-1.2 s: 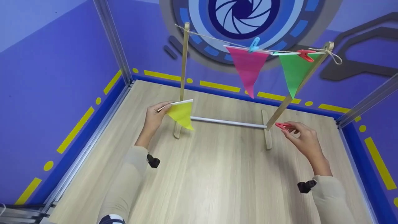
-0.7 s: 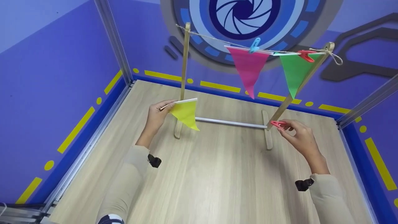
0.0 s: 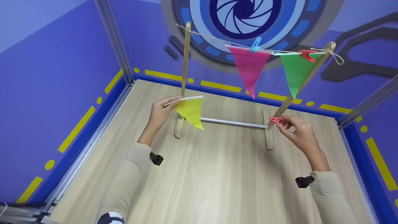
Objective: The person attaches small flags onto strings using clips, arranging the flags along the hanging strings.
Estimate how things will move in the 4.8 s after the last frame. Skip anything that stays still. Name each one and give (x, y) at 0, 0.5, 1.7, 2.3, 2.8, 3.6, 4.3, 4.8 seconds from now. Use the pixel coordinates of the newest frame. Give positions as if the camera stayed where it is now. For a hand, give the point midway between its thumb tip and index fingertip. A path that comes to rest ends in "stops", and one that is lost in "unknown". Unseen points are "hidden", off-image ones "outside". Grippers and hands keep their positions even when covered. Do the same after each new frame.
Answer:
yellow triangular flag: (191, 110) (195, 109) (201, 108) (204, 107) (206, 106) (205, 102) (203, 92) (202, 84)
red plastic clothespin: (277, 121) (275, 116) (269, 107) (264, 105) (259, 109) (256, 107) (254, 102) (255, 94)
left hand: (183, 102) (187, 101) (194, 98) (199, 96) (200, 95) (201, 90) (199, 79) (197, 71)
right hand: (279, 125) (278, 120) (272, 111) (267, 110) (263, 113) (260, 111) (258, 107) (259, 100)

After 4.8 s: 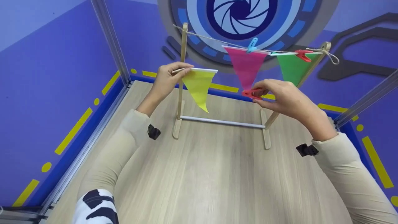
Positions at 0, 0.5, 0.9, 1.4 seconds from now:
yellow triangular flag: (199, 85) (198, 75) (198, 68) (200, 62)
red plastic clothespin: (252, 94) (251, 83) (247, 70) (241, 54)
left hand: (194, 72) (193, 62) (193, 54) (195, 49)
right hand: (256, 100) (256, 90) (252, 74) (246, 57)

